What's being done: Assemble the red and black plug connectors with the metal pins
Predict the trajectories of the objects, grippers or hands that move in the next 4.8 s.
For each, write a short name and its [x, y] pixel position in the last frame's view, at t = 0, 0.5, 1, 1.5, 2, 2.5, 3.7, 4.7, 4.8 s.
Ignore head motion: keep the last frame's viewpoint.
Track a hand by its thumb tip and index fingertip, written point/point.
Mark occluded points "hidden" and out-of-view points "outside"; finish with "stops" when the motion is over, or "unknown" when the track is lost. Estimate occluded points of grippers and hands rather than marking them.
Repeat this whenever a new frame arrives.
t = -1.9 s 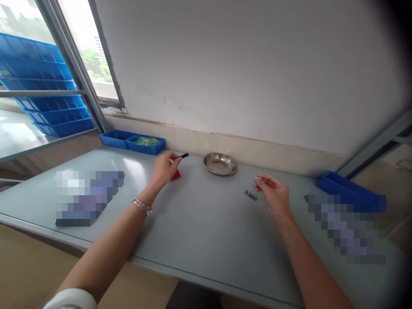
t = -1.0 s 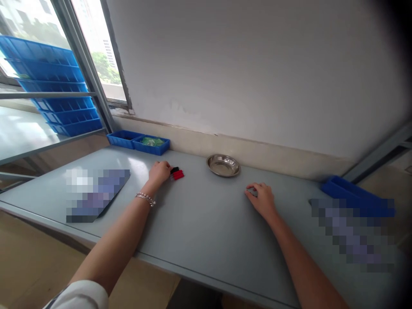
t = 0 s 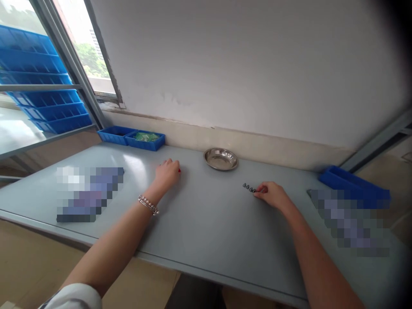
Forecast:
red plug connector: [180, 171] [182, 172] [184, 174] [216, 186] [219, 189] stops
small metal pin: [255, 191] [250, 190] [239, 185] [225, 187] [227, 188] stops
left hand: [178, 172]/[177, 171] [178, 174]/[176, 171] [181, 175]/[179, 176] [216, 190]/[218, 189] [217, 192]/[218, 191] stops
right hand: [254, 195]/[257, 194] [248, 192]/[251, 195] [237, 186]/[239, 186] [224, 190]/[226, 189] [226, 189]/[226, 189] [225, 192]/[224, 190] [228, 188]/[225, 193] [227, 191]/[226, 194] [228, 191]/[227, 197]

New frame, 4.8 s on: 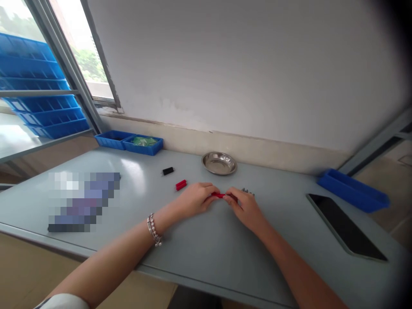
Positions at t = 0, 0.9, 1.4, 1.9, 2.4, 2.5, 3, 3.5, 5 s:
red plug connector: [218, 195] [179, 165] [175, 166] [174, 165] [166, 168] [166, 167] [171, 170] [174, 176] [175, 178]
red plug connector: [182, 186] [182, 186] [182, 186] [182, 186] [182, 186] [182, 186] [182, 186] [182, 186] [210, 194]
small metal pin: [226, 196] [183, 162] [180, 164] [179, 162] [170, 167] [170, 166] [176, 169] [180, 175] [181, 174]
small metal pin: hidden [253, 195] [253, 195] [253, 195] [253, 195] [253, 195] [253, 195] [252, 196] [230, 192]
left hand: [217, 197]/[220, 196] [176, 167]/[176, 168] [173, 168]/[172, 168] [172, 166]/[172, 167] [165, 167]/[163, 168] [165, 167]/[163, 168] [171, 171]/[169, 171] [178, 175]/[174, 176] [208, 197]/[210, 195]
right hand: [226, 196]/[226, 202] [256, 185]/[259, 182] [256, 185]/[258, 184] [256, 187]/[257, 188] [254, 187]/[256, 189] [255, 187]/[257, 189] [255, 188]/[258, 190] [250, 193]/[257, 197] [230, 194]/[231, 193]

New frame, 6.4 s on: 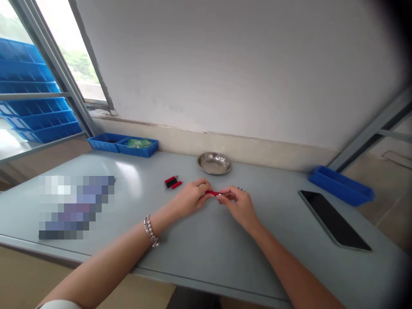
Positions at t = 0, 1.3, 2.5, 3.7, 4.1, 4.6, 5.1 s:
red plug connector: [212, 193] [212, 194] [210, 195] [210, 192] [211, 193] [211, 193] [172, 164]
small metal pin: [220, 196] [220, 197] [217, 197] [219, 194] [219, 195] [218, 195] [178, 162]
left hand: [212, 194]/[213, 194] [213, 196]/[212, 196] [212, 197]/[212, 200] [211, 193]/[211, 194] [212, 195]/[212, 195] [213, 197]/[213, 196] [174, 165]/[171, 167]
right hand: [218, 196]/[218, 196] [220, 197]/[217, 199] [217, 199]/[215, 199] [219, 196]/[217, 195] [218, 197]/[216, 199] [218, 195]/[221, 206] [240, 192]/[249, 186]

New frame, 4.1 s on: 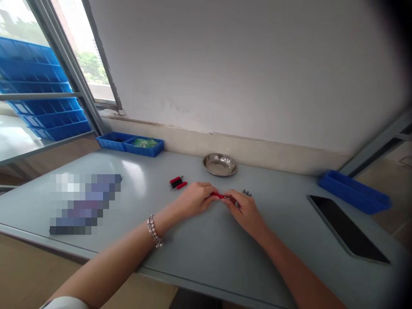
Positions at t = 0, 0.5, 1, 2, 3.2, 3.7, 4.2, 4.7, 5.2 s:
red plug connector: [217, 195] [217, 194] [177, 164] [173, 176] hidden hidden hidden [173, 177] [173, 177]
red plug connector: [182, 185] [182, 185] [182, 185] [182, 185] [191, 183] [189, 182] [187, 186] [205, 195] [215, 198]
small metal pin: [225, 197] [224, 197] [183, 162] [179, 174] hidden hidden hidden hidden hidden
small metal pin: [250, 194] [250, 194] [250, 194] [250, 195] [237, 195] [235, 195] [235, 195] [225, 199] [224, 198]
left hand: [218, 197]/[218, 197] [219, 199]/[219, 198] [180, 165]/[176, 167] [174, 175]/[172, 176] [199, 193]/[192, 188] [193, 187]/[190, 183] [184, 189]/[184, 188] [205, 198]/[205, 195] [216, 203]/[218, 200]
right hand: [224, 199]/[222, 201] [224, 197]/[227, 208] [246, 194]/[255, 189] [250, 196]/[251, 198] [236, 195]/[235, 196] [235, 196]/[233, 198] [235, 196]/[234, 197] [224, 199]/[225, 199] [223, 199]/[223, 198]

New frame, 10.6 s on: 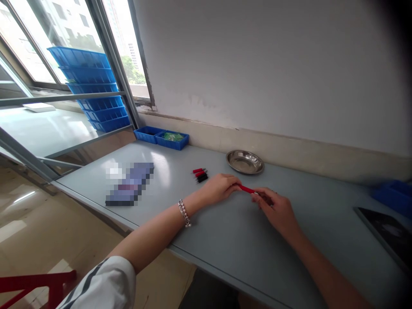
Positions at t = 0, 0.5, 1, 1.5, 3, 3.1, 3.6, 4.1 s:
red plug connector: [247, 189] [249, 191] [247, 190] [246, 188] [196, 165] [199, 165] hidden hidden
small metal pin: [256, 193] [258, 195] [256, 194] [255, 192] [201, 163] hidden hidden hidden
left hand: [242, 189]/[241, 188] [243, 189]/[242, 192] [244, 190]/[244, 189] [242, 188]/[242, 187] [198, 164]/[198, 164] [202, 167]/[202, 167] [202, 177]/[202, 177] [205, 182]/[203, 180]
right hand: [254, 194]/[251, 194] [256, 196]/[255, 199] [255, 196]/[256, 205] [254, 194]/[253, 201] [277, 189]/[278, 193] [275, 190]/[278, 194] [273, 194]/[273, 195] [272, 190]/[272, 192]

